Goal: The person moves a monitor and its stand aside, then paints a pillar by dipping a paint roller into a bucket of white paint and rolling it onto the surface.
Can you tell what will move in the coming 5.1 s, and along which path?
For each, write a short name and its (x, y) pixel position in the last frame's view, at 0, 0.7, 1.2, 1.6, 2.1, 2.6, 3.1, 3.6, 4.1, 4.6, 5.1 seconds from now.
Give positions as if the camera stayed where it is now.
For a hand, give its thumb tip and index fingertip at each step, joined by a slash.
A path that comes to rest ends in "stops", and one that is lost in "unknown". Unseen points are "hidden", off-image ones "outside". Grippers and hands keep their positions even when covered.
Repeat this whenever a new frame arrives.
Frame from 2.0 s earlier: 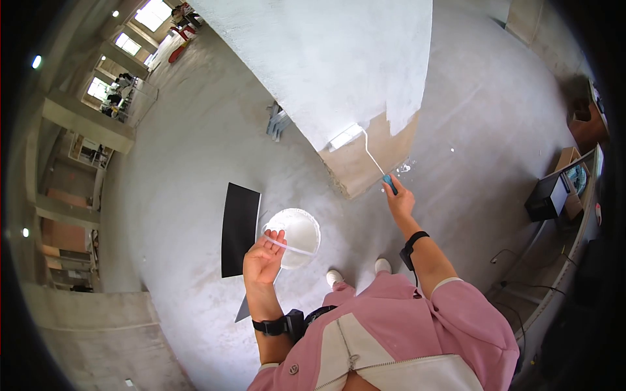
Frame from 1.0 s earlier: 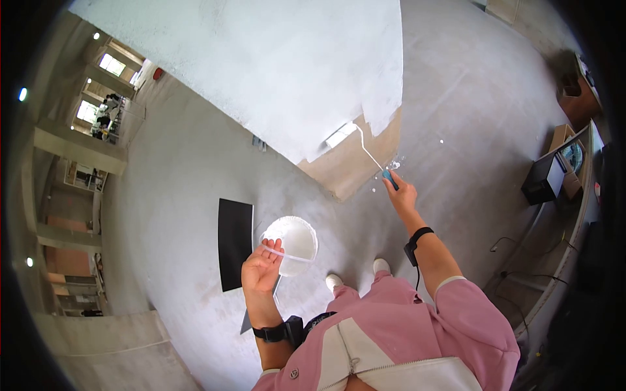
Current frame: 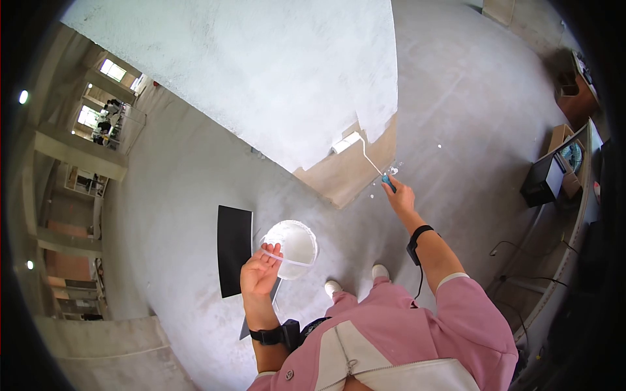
small paint roller with blue handle: (365, 153) (328, 147) (328, 176) (330, 176) (323, 175) (329, 185) (333, 174) (336, 182) (334, 175) (331, 166) (337, 175)
white paint bucket: (291, 249) (276, 249) (276, 255) (272, 249) (274, 254) (269, 256) (266, 270) (282, 276) (286, 275) (299, 271) (289, 257)
left hand: (266, 264)/(265, 245) (259, 267)/(258, 246) (260, 268)/(259, 249) (260, 267)/(259, 249) (261, 268)/(260, 249) (260, 275)/(263, 256) (258, 291)/(257, 270) (271, 297)/(269, 275) (279, 280)/(279, 273) (291, 275)/(290, 270) (287, 261)/(285, 257)
right hand: (384, 183)/(389, 176) (348, 190)/(350, 175) (351, 210)/(353, 198) (351, 211)/(353, 198) (348, 213)/(351, 201) (347, 215)/(352, 206) (355, 205)/(358, 194) (356, 204)/(360, 196) (354, 201)/(359, 190) (358, 191)/(362, 181) (354, 189)/(359, 181)

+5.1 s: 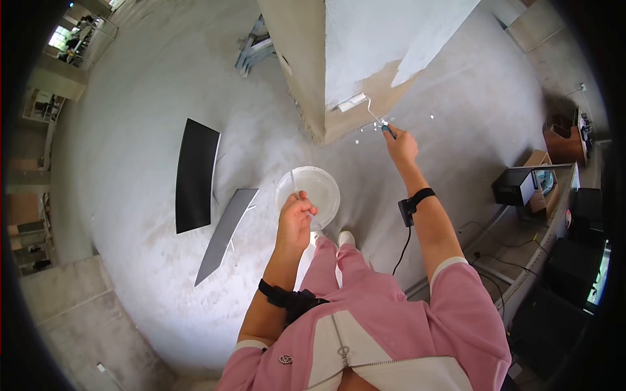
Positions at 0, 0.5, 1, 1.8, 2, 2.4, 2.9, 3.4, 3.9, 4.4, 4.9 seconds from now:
small paint roller with blue handle: (369, 109) (377, 99) (393, 110) (388, 163) (377, 170) (376, 157) (386, 112) (388, 95) (400, 84) (396, 93) (412, 82)
white paint bucket: (309, 197) (308, 183) (327, 175) (363, 167) (369, 165) (373, 156) (372, 128) (356, 118) (364, 131) (372, 131) (381, 132)
left hand: (305, 202)/(303, 197) (306, 190)/(303, 186) (327, 171)/(325, 162) (362, 169)/(357, 159) (369, 171)/(366, 159) (369, 162)/(366, 149) (366, 129)/(362, 116) (358, 128)/(354, 112) (361, 140)/(354, 124) (369, 141)/(362, 125) (373, 141)/(367, 126)
right hand: (386, 130)/(390, 124) (400, 123)/(405, 118) (413, 151)/(414, 144) (419, 197)/(417, 179) (402, 195)/(401, 185) (400, 185)/(401, 176) (414, 161)/(417, 145) (405, 135)/(410, 124) (423, 124)/(426, 118) (418, 126)/(419, 120) (430, 118)/(431, 111)

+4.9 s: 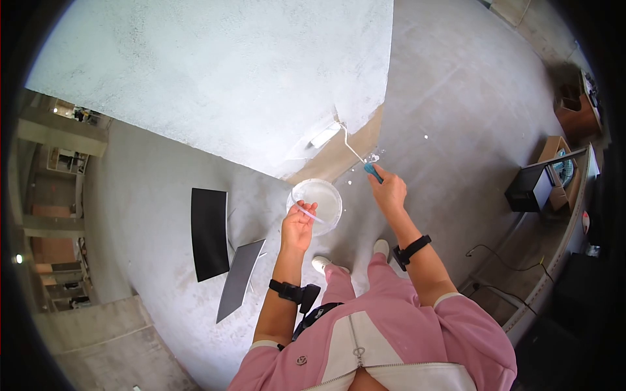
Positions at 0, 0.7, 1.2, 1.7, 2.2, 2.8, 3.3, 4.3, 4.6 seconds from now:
small paint roller with blue handle: (346, 143) (356, 142) (361, 137) (358, 125) (359, 118) (350, 141) (326, 166) (318, 176) (307, 178)
white paint bucket: (316, 206) (315, 210) (312, 211) (312, 213) (310, 217) (306, 224) (292, 230) (272, 237) (269, 236)
left hand: (306, 218)/(303, 203) (304, 222)/(301, 206) (302, 222)/(299, 206) (302, 224)/(298, 208) (298, 228)/(295, 212) (293, 234)/(290, 219) (282, 241)/(281, 225) (261, 249)/(263, 232) (259, 247)/(261, 231)
right hand: (371, 176)/(374, 166) (376, 170)/(380, 162) (382, 166)/(386, 157) (387, 166)/(392, 155) (391, 164)/(395, 154) (379, 180)/(383, 168) (347, 199)/(351, 188) (335, 205)/(340, 195) (328, 214)/(332, 203)

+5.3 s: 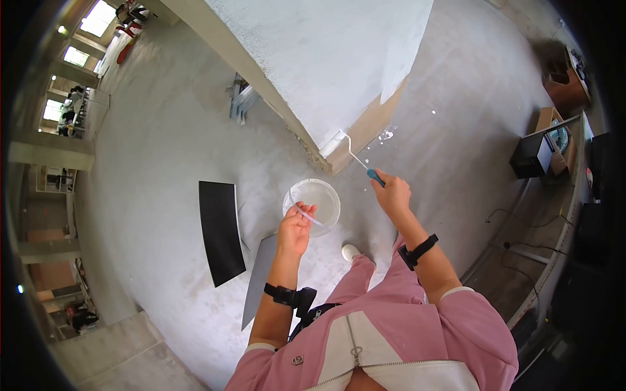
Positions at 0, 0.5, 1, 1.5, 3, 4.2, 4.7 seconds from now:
small paint roller with blue handle: (350, 152) (350, 149) (348, 155) (352, 152) (371, 166) (374, 222) (380, 217)
white paint bucket: (312, 206) (306, 210) (310, 210) (312, 215) (330, 204) (356, 210) (366, 210)
left hand: (303, 222)/(302, 204) (299, 225)/(298, 207) (303, 227)/(301, 209) (304, 231)/(303, 212) (316, 215)/(317, 200) (326, 215)/(332, 201) (332, 208)/(340, 197)
right hand: (375, 182)/(376, 173) (377, 177)/(379, 168) (370, 178)/(373, 171) (375, 180)/(378, 171) (400, 208)/(403, 193) (467, 296)/(468, 300) (529, 269)/(515, 253)

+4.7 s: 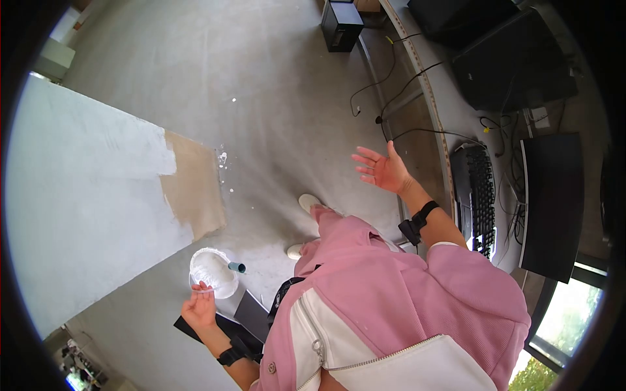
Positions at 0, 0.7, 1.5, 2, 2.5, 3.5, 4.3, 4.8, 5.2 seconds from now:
small paint roller with blue handle: (227, 264) (221, 265) (230, 267) (234, 262) (230, 270) (243, 235) (234, 230) (230, 225) (228, 221)
white paint bucket: (213, 273) (205, 272) (218, 278) (224, 273) (218, 275) (232, 249) (226, 248) (224, 239) (223, 236)
left hand: (192, 298)/(193, 285) (196, 299)/(195, 287) (222, 300)/(219, 293) (234, 285)/(228, 279) (222, 280)/(221, 278) (234, 247)/(231, 244) (225, 248)/(220, 246) (225, 244)/(217, 238) (225, 243)/(217, 235)
right hand: (391, 140)/(358, 150) (296, 145)/(301, 152) (326, 268)/(311, 281) (323, 254)/(311, 256) (337, 246)/(334, 245) (253, 230)/(248, 227) (248, 222)/(247, 220) (244, 216)/(247, 216) (244, 211)/(239, 209)

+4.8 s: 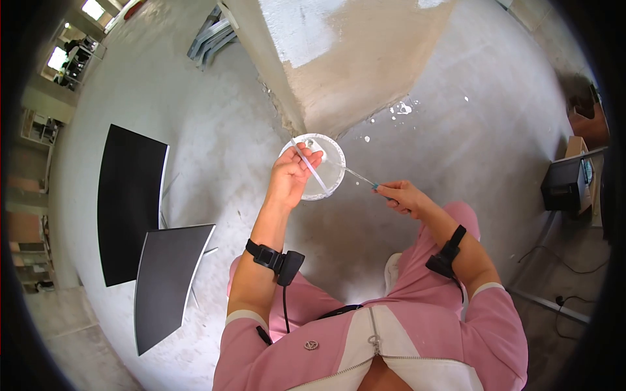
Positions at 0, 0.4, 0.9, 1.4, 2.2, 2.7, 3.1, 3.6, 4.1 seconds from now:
small paint roller with blue handle: (340, 166) (348, 158) (349, 147) (350, 105) (362, 118) (367, 124) (363, 121) (355, 141) (350, 146)
white paint bucket: (312, 166) (318, 161) (320, 159) (322, 153) (311, 166) (309, 178) (299, 187) (295, 186) (295, 191)
left hand: (301, 171)/(305, 147) (304, 172)/(312, 144) (305, 165)/(314, 135) (310, 165)/(316, 133) (299, 185)/(305, 155) (296, 198)/(302, 168) (289, 208)/(295, 178) (284, 211)/(289, 179) (284, 215)/(288, 184)
right hand: (378, 188)/(374, 193) (387, 185)/(386, 173) (388, 176)/(388, 162) (383, 150)/(387, 132) (382, 157)/(387, 141) (385, 164)/(391, 154) (381, 163)/(382, 153) (371, 173)/(375, 164) (365, 171)/(369, 170)

